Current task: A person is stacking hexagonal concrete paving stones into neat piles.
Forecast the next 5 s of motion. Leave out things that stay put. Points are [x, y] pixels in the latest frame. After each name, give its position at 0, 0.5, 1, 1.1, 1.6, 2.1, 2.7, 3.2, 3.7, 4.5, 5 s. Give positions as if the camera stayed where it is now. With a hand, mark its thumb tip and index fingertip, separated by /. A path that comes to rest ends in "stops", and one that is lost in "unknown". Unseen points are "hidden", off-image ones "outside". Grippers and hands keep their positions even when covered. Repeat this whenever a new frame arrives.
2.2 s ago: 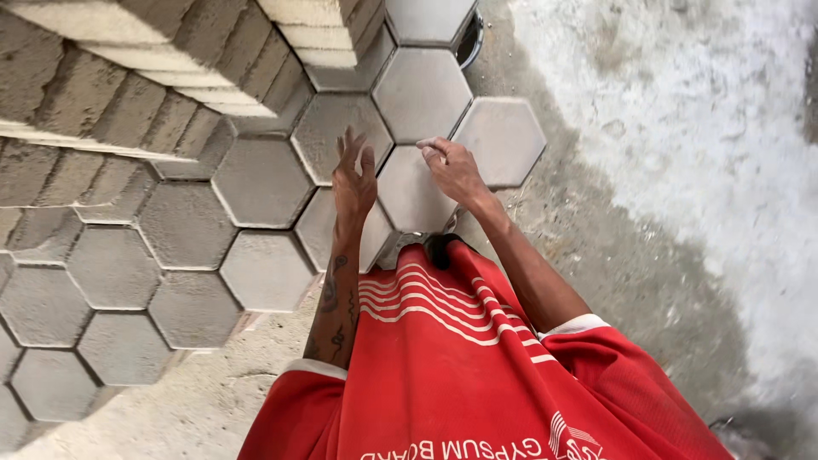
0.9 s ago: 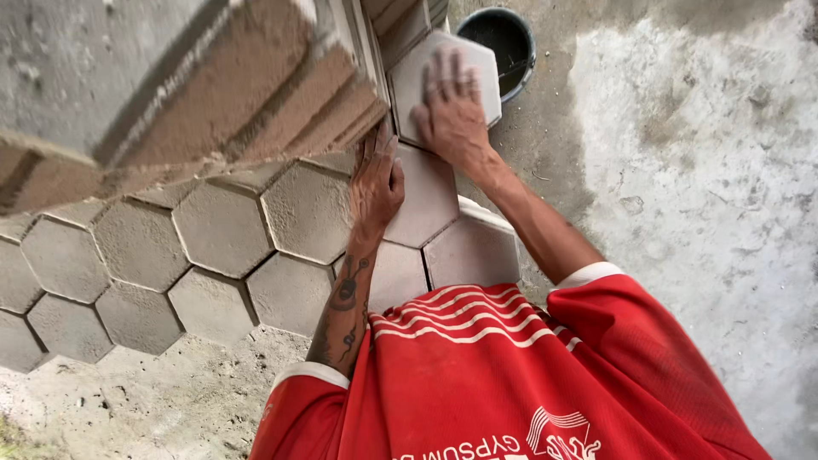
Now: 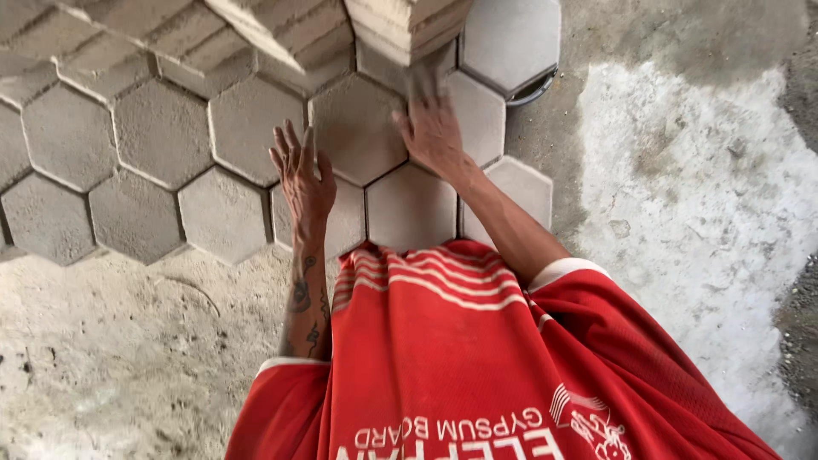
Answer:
left hand: [323, 147]/[313, 120] [330, 161]/[316, 137] [369, 158]/[372, 134] [402, 168]/[404, 144] [404, 184]/[409, 156] [276, 160]/[282, 137] [246, 114]/[245, 93] [240, 104]/[241, 84] [237, 112]/[239, 82] [166, 177]/[170, 158] [151, 198]/[151, 175]
right hand: [395, 112]/[411, 77] [411, 155]/[418, 122] [448, 180]/[468, 147] [467, 180]/[493, 148] [496, 180]/[530, 159] [303, 194]/[332, 160] [343, 74]/[388, 61] [308, 54]/[356, 31] [317, 77]/[325, 39] [242, 171]/[251, 137] [230, 200]/[247, 168]

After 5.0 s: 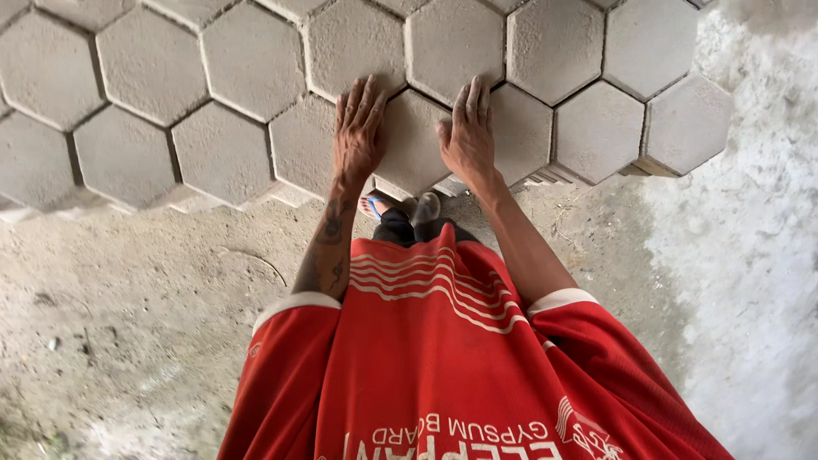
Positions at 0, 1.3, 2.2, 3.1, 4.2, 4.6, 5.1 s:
left hand: [378, 115]/[385, 90] [342, 40]/[352, 22] [334, 29]/[345, 6] [340, 24]/outside [277, 16]/outside [258, 59]/[254, 34] [258, 127]/[236, 96]
right hand: [439, 122]/[467, 85] [431, 91]/[462, 71] outside [400, 1]/outside outside [306, 27]/outside [297, 122]/[297, 81]

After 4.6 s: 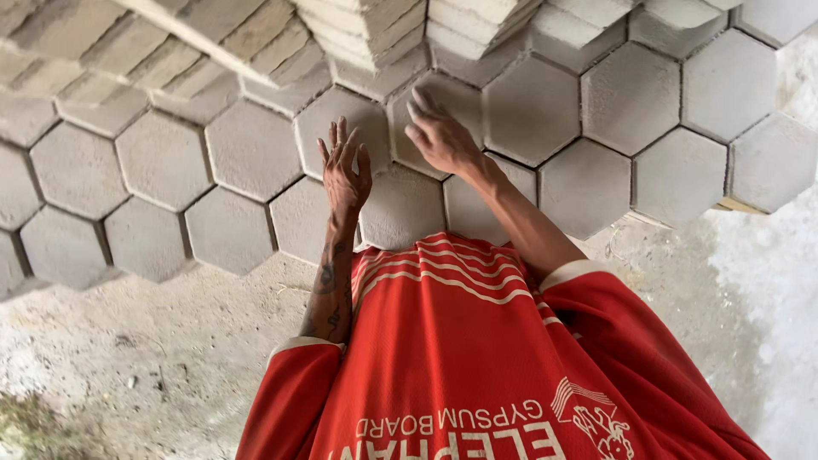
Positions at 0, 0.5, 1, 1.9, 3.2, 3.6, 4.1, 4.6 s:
left hand: [364, 149]/[360, 129] [361, 208]/[343, 183] [352, 218]/[331, 187] [271, 184]/[267, 158] [323, 137]/[312, 110] [320, 141]/[315, 112] [324, 139]/[321, 112] [326, 140]/[324, 113]
right hand: [411, 122]/[421, 91] [397, 202]/[396, 165] [373, 199]/[393, 166] [353, 197]/[382, 174] [386, 132]/[387, 123] [345, 149]/[370, 118] [369, 171]/[380, 171] [367, 185]/[380, 161]

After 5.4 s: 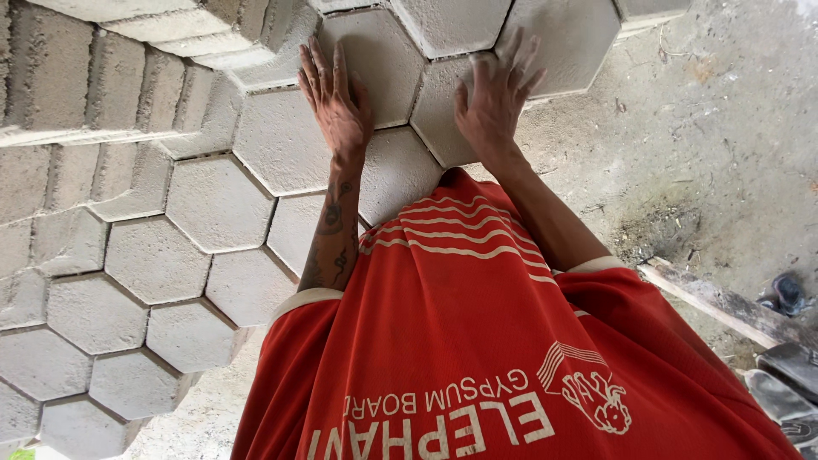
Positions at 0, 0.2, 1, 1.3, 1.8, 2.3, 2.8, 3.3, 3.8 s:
left hand: [354, 73]/[336, 40] [353, 74]/[335, 42] [263, 152]/[243, 129] [266, 145]/[241, 130] [267, 148]/[240, 131] [272, 159]/[235, 150] [234, 226]/[218, 206] [202, 214]/[195, 197] [193, 196]/[179, 179]
right hand: [461, 79]/[470, 60] [460, 76]/[463, 74] [304, 40]/outside [290, 57]/outside [301, 86]/[283, 52] [330, 176]/[315, 136] [295, 204]/[306, 157] [275, 199]/[306, 157] [253, 137]/[278, 90]

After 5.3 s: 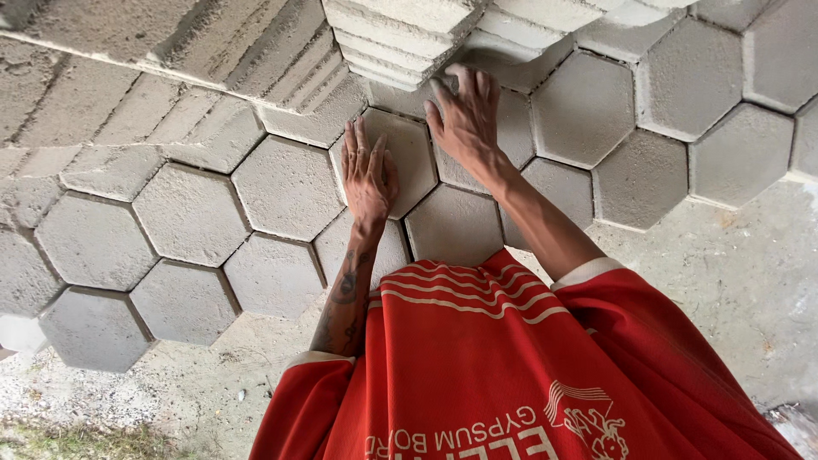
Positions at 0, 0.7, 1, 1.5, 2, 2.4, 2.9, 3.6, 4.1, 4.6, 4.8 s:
left hand: [384, 153]/[384, 135] [334, 219]/[321, 201] [330, 234]/[309, 210] [311, 237]/[300, 212] [306, 237]/[304, 216] [234, 174]/[229, 153] [207, 207]/[186, 187] [237, 199]/[227, 176] stops
right hand: [431, 98]/[440, 77] [396, 189]/[403, 149] [382, 202]/[398, 160] [361, 197]/[394, 167] [353, 204]/[389, 179] [330, 157]/[375, 126] [285, 147]/[317, 108] [272, 210]/[280, 169] [289, 183]/[284, 151] [289, 218]/[295, 169] [295, 222]/[298, 177]

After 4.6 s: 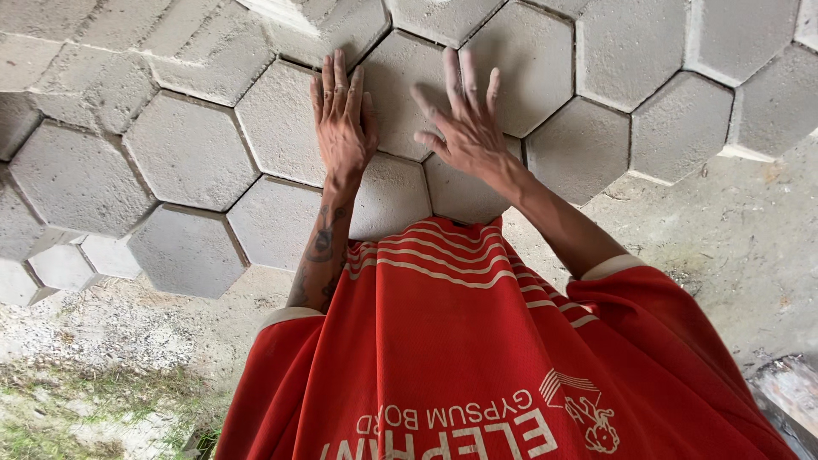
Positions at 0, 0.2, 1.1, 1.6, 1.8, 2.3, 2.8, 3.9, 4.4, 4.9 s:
left hand: [368, 95]/[362, 64] [368, 95]/[363, 65] [369, 94]/[362, 64] [365, 95]/[360, 65] [364, 93]/[358, 64] [270, 117]/[258, 91] [271, 158]/[254, 133] [250, 177]/[247, 151] [236, 186]/[225, 156] [250, 168]/[237, 140]
right hand: [419, 125]/[427, 67] [427, 129]/[438, 75] [433, 127]/[462, 80] [407, 90]/[421, 35] [414, 84]/[439, 31] [345, 51]/[386, 0] [315, 97]/[326, 39] [300, 197]/[329, 162] [298, 194]/[330, 162] [308, 182]/[331, 155]

